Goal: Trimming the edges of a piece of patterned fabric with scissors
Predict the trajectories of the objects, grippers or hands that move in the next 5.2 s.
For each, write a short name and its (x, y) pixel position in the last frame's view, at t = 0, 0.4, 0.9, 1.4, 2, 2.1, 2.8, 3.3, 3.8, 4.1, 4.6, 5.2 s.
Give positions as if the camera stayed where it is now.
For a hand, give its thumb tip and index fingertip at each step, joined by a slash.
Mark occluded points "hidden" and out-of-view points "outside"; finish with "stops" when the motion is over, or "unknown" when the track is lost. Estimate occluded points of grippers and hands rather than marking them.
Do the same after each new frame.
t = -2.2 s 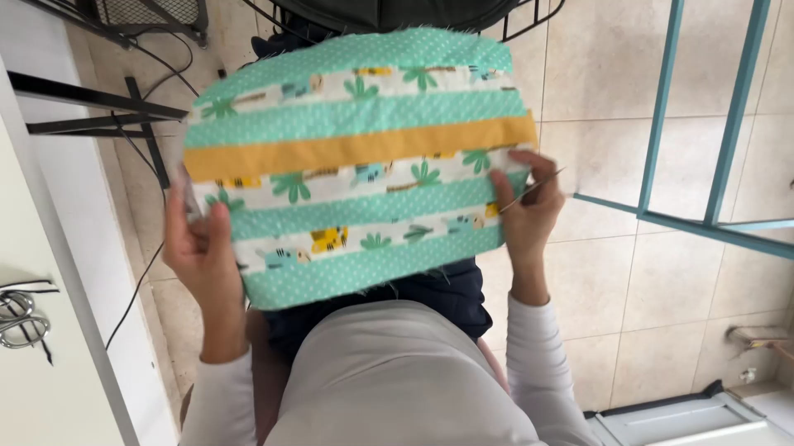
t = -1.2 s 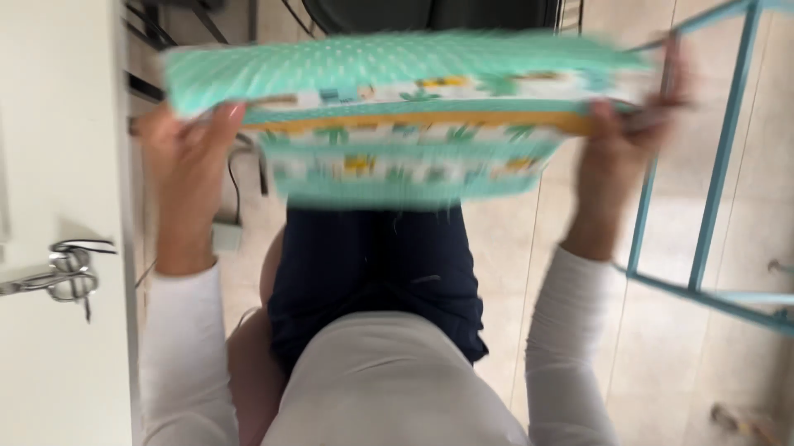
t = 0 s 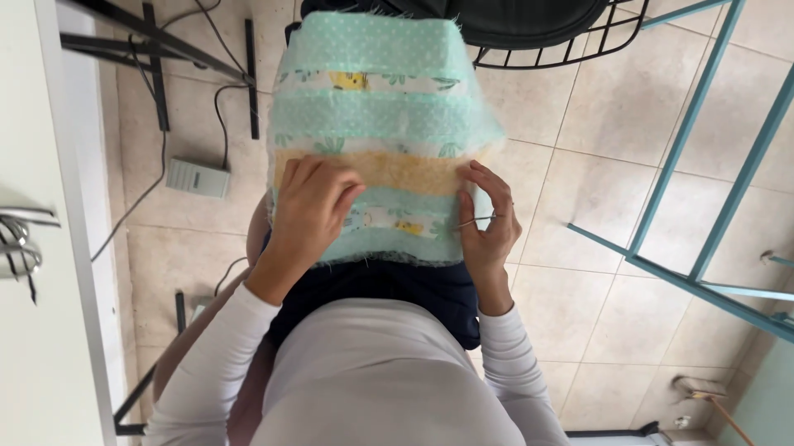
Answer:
mint striped patchwork fabric: (378, 151) (379, 154) (382, 155) (383, 159) (375, 164) (375, 164) (375, 164) (375, 164) (375, 164) (375, 164) (375, 164) (418, 277)
small metal scissors: (481, 219) (470, 224) (466, 225) (469, 225) (402, 240) (436, 222) (449, 223) (495, 241) (518, 209) (520, 245) (494, 252) (654, 333)
left hand: (366, 182)/(360, 183) (362, 119)/(359, 126) (355, 112)/(352, 102) (295, 89)/(301, 91) (358, 192)/(397, 188) (369, 240)/(369, 253) (124, 42)/(137, 32) (154, 31)/outside (270, 127)/(259, 78) (293, 197)/(288, 144) (326, 307)/(336, 268) (248, 345)/(266, 323)
right hand: (463, 185)/(473, 173) (455, 192)/(468, 175) (454, 192)/(466, 175) (454, 194)/(464, 177) (357, 235)/(367, 218) (393, 214)/(396, 203) (418, 207)/(411, 198) (473, 217)/(468, 216) (488, 205)/(523, 183) (508, 225)/(521, 210) (497, 235)/(504, 217) (603, 326)/(604, 301)

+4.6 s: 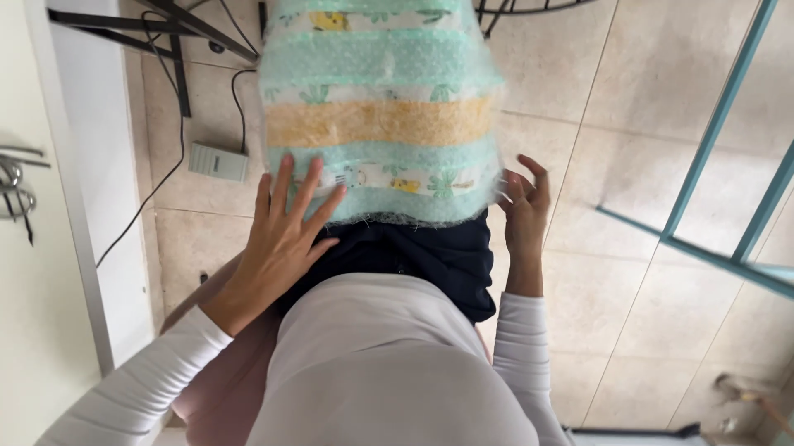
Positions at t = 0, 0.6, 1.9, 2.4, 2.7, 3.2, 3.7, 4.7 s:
mint striped patchwork fabric: (378, 109) (427, 183) (404, 147) (420, 128) (413, 124) stops
small metal scissors: (510, 195) (674, 235) (495, 118) (487, 106) (490, 95) stops
left hand: (340, 235)/(348, 187) (259, 215)/(276, 199) (481, 72)/(464, 67) (490, 31)/(482, 33) (501, 32)/(476, 28) (501, 29)/(465, 25) (499, 32)/(467, 28) (500, 26)/(468, 21)
right hand: (513, 175)/(521, 158) (618, 228)/(621, 211) (461, 141)/(472, 115) (462, 128)/(464, 113) (471, 108)/(471, 111) (474, 105)/(471, 110) (470, 107)/(469, 108) (469, 114)/(469, 114)

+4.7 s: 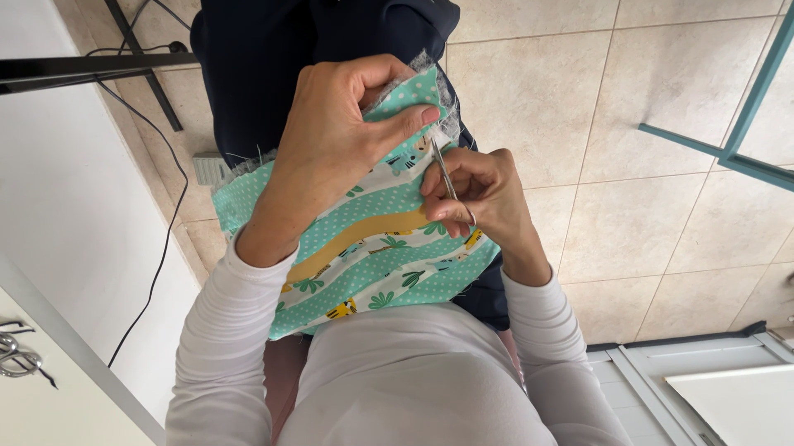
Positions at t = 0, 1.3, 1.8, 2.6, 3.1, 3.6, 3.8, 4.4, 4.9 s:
small metal scissors: (447, 180) (442, 184) (443, 182) (442, 183) (459, 178) (412, 213) (413, 213) (416, 208) (455, 189)
left hand: (442, 112)/(400, 117) (445, 112)/(409, 118) (448, 111)/(406, 118) (431, 129)/(394, 123) (389, 188)/(312, 169) (414, 159)/(318, 142) (415, 157)/(317, 141) (414, 155)/(321, 141) (443, 148)/(357, 136)
right hand: (425, 215)/(431, 195) (422, 220)/(426, 200) (423, 214)/(427, 194) (422, 217)/(424, 197) (439, 205)/(437, 185) (387, 244)/(399, 229) (387, 241)/(401, 230) (391, 235)/(403, 222) (433, 214)/(437, 201)

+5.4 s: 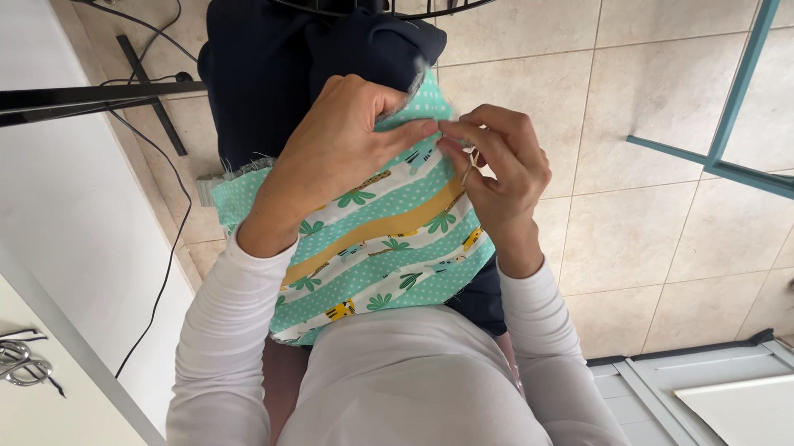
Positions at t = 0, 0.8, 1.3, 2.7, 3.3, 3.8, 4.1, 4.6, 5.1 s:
mint striped patchwork fabric: (370, 223) (371, 225) (372, 228) (349, 226) (338, 222) (339, 224) (349, 225) (371, 213) (377, 211)
small metal scissors: (473, 161) (505, 126) hidden (422, 206) (380, 219) (389, 218) (454, 185) (459, 181) (467, 177)
left hand: (441, 124)/(368, 134) (449, 149)/(371, 133) (391, 182)/(323, 177) (377, 193)/(301, 160) (370, 170)/(274, 138) (370, 169)/(277, 141) (422, 161)/(331, 124) (445, 125)/(385, 102) (447, 124)/(388, 102)
right hand: (445, 130)/(447, 126) (489, 114)/(484, 124) outside (387, 220)/(404, 217) (347, 241)/(367, 237) (355, 229)/(383, 233) (430, 203)/(440, 204) (439, 202)/(446, 205) (448, 195)/(447, 195)

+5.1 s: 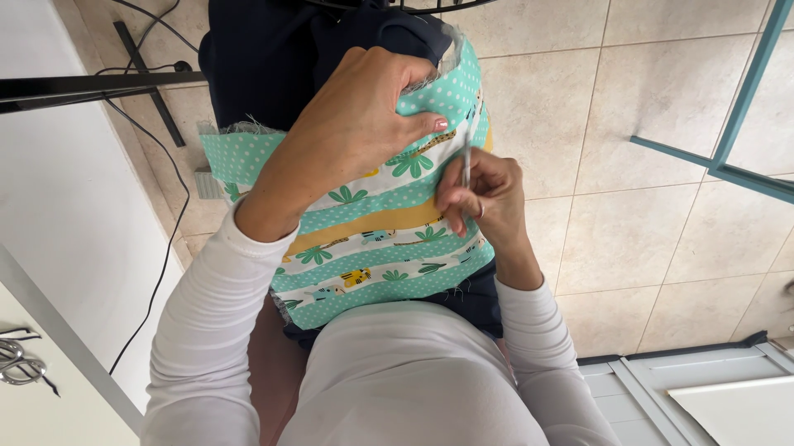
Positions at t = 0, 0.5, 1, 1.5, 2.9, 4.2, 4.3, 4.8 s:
small metal scissors: (466, 177) (457, 177) (452, 179) (451, 181) (447, 187) (452, 182) (480, 174) (465, 179)
left hand: (447, 123)/(388, 99) (449, 124)/(389, 99) (447, 122)/(389, 102) (448, 124)/(391, 101) (447, 123)/(389, 98) (447, 123)/(388, 96) (447, 123)/(388, 96) (434, 158)/(429, 83)
right hand: (446, 195)/(445, 195) (438, 200)/(443, 202) (430, 205)/(443, 206) (430, 207)/(441, 208) (426, 211)/(435, 213) (434, 206)/(434, 207) (459, 181)/(452, 184) (443, 140)/(446, 148)

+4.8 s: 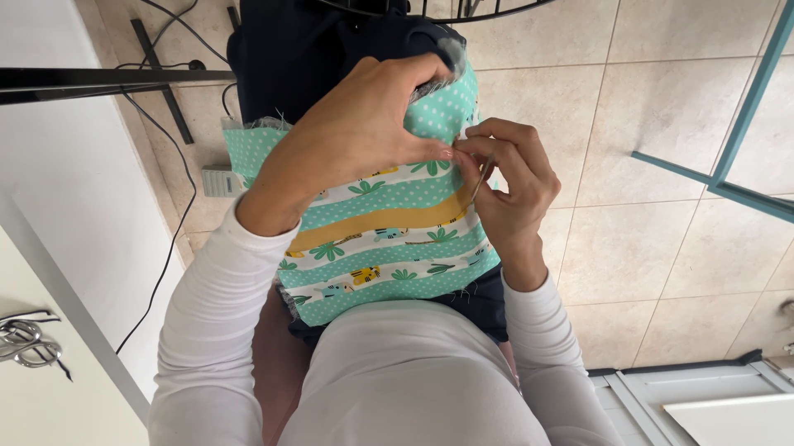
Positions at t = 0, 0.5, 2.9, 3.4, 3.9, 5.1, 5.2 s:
mint striped patchwork fabric: (378, 211) (377, 210) (369, 203) (369, 203) (369, 203) (396, 208) (402, 204)
small metal scissors: (480, 180) (487, 176) hidden (586, 33) (561, 125) (595, 138) (591, 134)
left hand: (451, 158)/(448, 88) (442, 154)/(449, 89) (402, 326)/(396, 327) (383, 330)/(402, 323) (397, 367)/(410, 363) (348, 229)/(342, 212) (349, 172)/(300, 136)
right hand: (460, 142)/(463, 149) (446, 159)/(467, 139) outside (540, 50)/(575, 18) (515, 144)/(559, 124) (579, 134)/(601, 112) (567, 120)/(597, 97)

